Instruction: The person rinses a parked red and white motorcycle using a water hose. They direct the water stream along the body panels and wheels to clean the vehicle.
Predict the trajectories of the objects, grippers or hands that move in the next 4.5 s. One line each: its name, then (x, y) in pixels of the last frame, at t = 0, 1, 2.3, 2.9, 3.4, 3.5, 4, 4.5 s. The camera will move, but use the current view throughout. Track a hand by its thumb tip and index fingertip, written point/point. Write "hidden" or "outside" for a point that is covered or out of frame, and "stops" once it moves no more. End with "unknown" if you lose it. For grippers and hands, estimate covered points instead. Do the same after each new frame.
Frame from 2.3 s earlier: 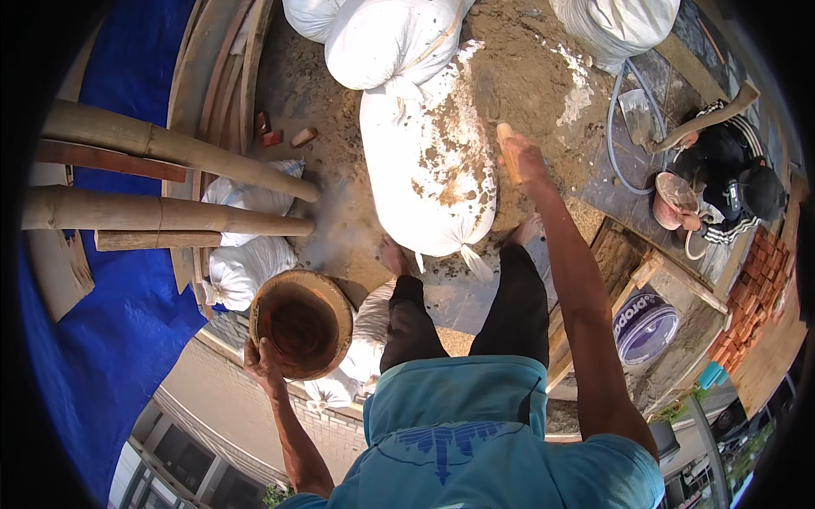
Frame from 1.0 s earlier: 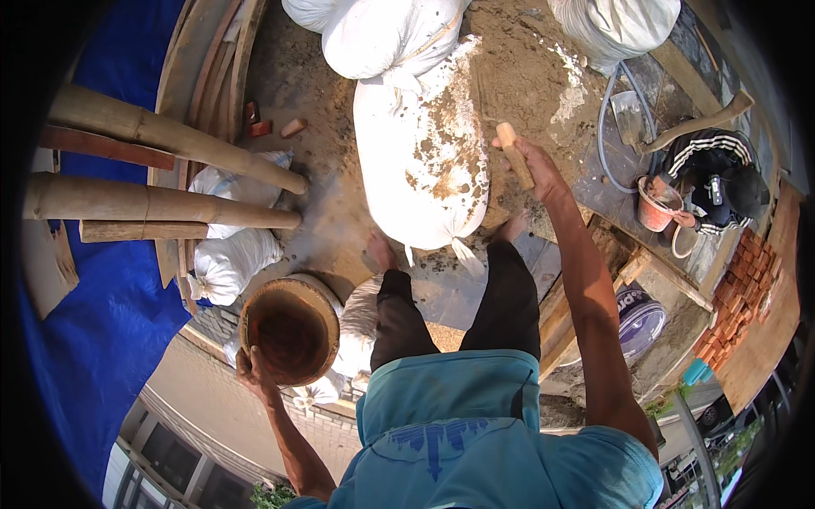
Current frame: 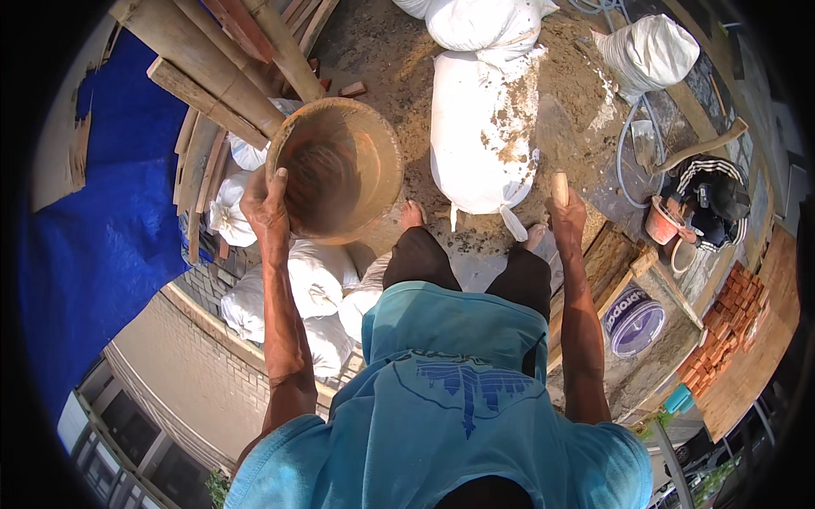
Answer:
mortar-stained orange bucket: (334, 171) (606, 93) (571, 90) (454, 82) (457, 95) (459, 99) (485, 140) (485, 136)
wooden-handled trowel: (558, 163) (611, 161) (566, 143) (589, 167) (604, 155) (604, 156) (595, 143) (581, 145)
left hand: (281, 171)/(277, 163) (598, 64)/(589, 44) (552, 71)/(541, 53) (387, 87)/(380, 82) (382, 101)/(378, 98) (382, 105)/(379, 101) (422, 120)/(412, 109) (441, 101)/(427, 90)
right hand: (551, 198)/(553, 197) (637, 203)/(641, 167) (612, 186)/(586, 147) (597, 216)/(606, 182) (613, 211)/(626, 174) (612, 212)/(626, 176) (624, 206)/(629, 168) (627, 191)/(612, 154)

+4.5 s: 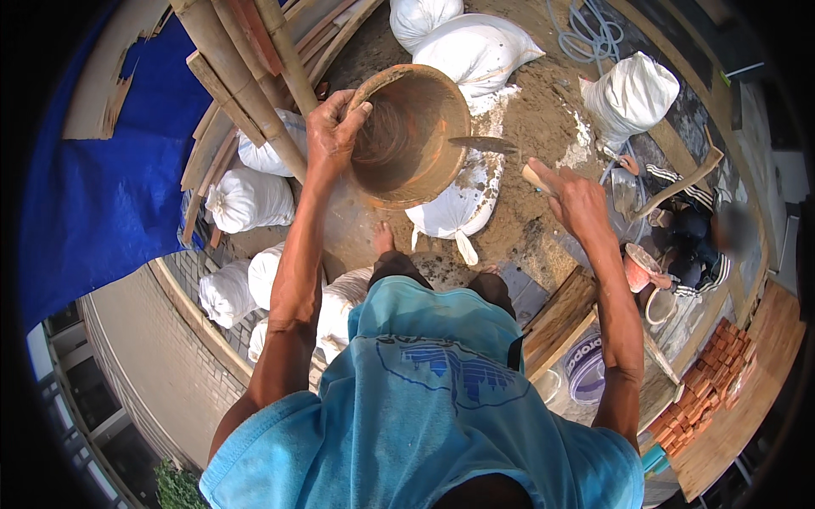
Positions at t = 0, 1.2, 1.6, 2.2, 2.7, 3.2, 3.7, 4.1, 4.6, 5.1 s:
mortar-stained orange bucket: (405, 136) (454, 175) (474, 190) (547, 218) (548, 227) (564, 269) (546, 283) (558, 278) stops
wooden-handled trowel: (509, 155) (454, 179) (558, 271) stops
left hand: (368, 105)/(363, 99) (407, 144)/(405, 135) (435, 156)/(434, 151) (519, 193)/(516, 192) (519, 194)/(520, 196) (432, 234)/(431, 227) (316, 303)/(313, 302) (338, 316)/(334, 315) (336, 347)/(331, 344) (362, 315)/(360, 308)
right hand: (558, 200)/(535, 159) (522, 203)/(519, 178) (520, 277)/(525, 261) (498, 256)/(507, 253) (556, 255)/(556, 261) (573, 279)/(570, 278) (558, 290)/(558, 292) (564, 288)/(566, 291) (543, 301)/(546, 293) (531, 367)/(536, 360)

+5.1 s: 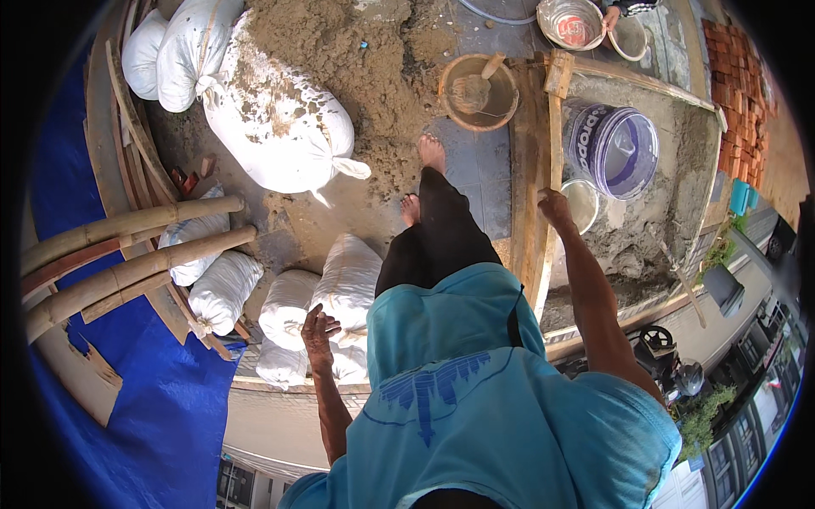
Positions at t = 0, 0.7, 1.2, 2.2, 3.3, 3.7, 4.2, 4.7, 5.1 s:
left hand: (323, 314)/(323, 305) (310, 310)/(309, 304) (383, 260)/(375, 254) (594, 169)/(589, 163) (607, 133)/(600, 136) (605, 130)/(601, 137) (629, 190)/(603, 158) (593, 135)/(590, 142) (604, 143)/(598, 153)
right hand: (542, 201)/(541, 189) (600, 194)/(595, 189) (607, 154)/(597, 151) (579, 158)/(579, 156) (612, 152)/(610, 143) (624, 150)/(618, 147) (592, 155)/(591, 158) (608, 151)/(603, 149) (612, 155)/(618, 153)

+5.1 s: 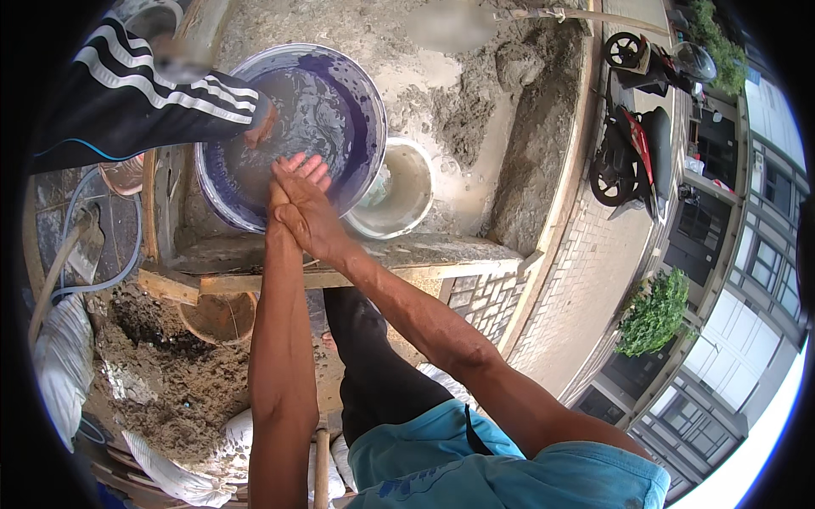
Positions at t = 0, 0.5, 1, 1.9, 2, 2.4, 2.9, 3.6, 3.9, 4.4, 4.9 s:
left hand: (274, 162)/(298, 157) (359, 178)/(346, 169) (299, 228)/(321, 233) (341, 459)/(328, 446) (362, 444)/(349, 442) (400, 435)/(392, 432) (396, 458)/(391, 445) (393, 464)/(391, 456) (380, 474)/(378, 467) (307, 495)/(304, 491) (196, 475)/(190, 470)
right hand: (279, 205)/(281, 171) (315, 203)/(324, 181) (331, 323)/(304, 298) (367, 300)/(355, 282) (428, 280)/(413, 265) (442, 319)/(441, 295) (408, 343)/(404, 321) (419, 351)/(413, 332) (399, 341)/(391, 325) (378, 313)/(371, 306) (355, 326)/(351, 324)

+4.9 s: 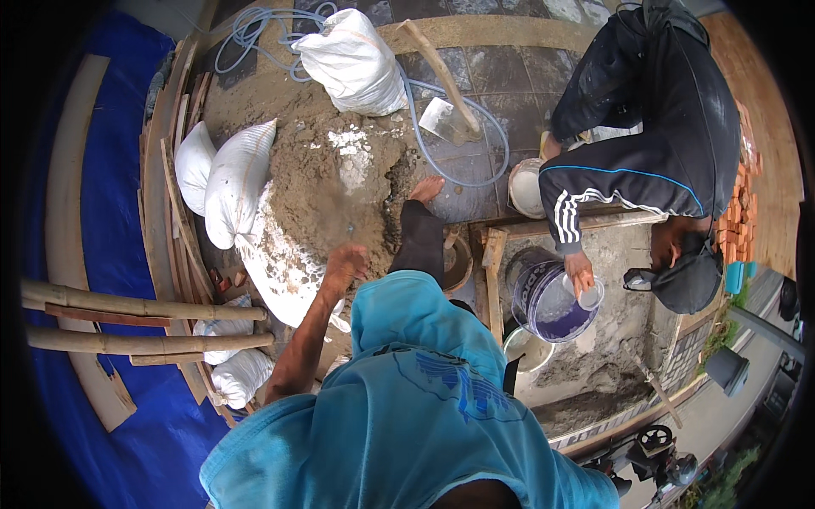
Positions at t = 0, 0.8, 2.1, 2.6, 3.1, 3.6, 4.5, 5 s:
hoe with long wooden handle: (446, 79) (427, 86) (414, 70) (422, 74) (427, 58) (396, 52) stops
left hand: (361, 257)/(362, 251) (390, 71)/(398, 71) (381, 67)/(382, 69) (380, 78)/(379, 82) (415, 67)/(409, 71) outside outside outside
right hand: (499, 363)/(494, 360) (508, 283)/(496, 289) (497, 8)/(489, 5) (503, 4)/(496, 8) outside outside outside outside

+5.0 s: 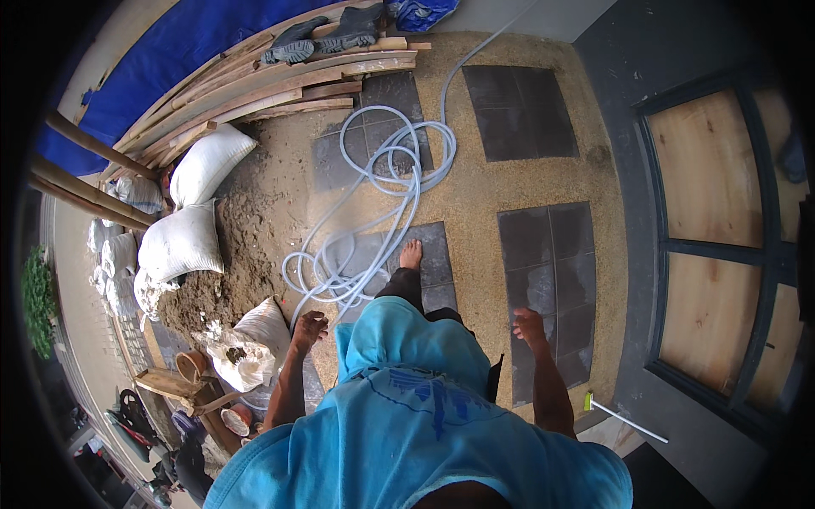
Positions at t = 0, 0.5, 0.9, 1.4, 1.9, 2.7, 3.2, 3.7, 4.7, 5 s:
left hand: (323, 318)/(323, 314) (324, 213)/(319, 211) (382, 214)/(377, 215) (425, 165)/(419, 170) (403, 81)/(397, 86) (533, 123)/(530, 132) (537, 121)/(531, 132) (562, 119)/(558, 129) (551, 111)/(546, 121) (554, 114)/(548, 125)
right hand: (515, 318)/(512, 311) (516, 324)/(510, 321) (565, 254)/(559, 251) (570, 128)/(564, 125) (573, 104)/(568, 102) outside outside outside outside outside

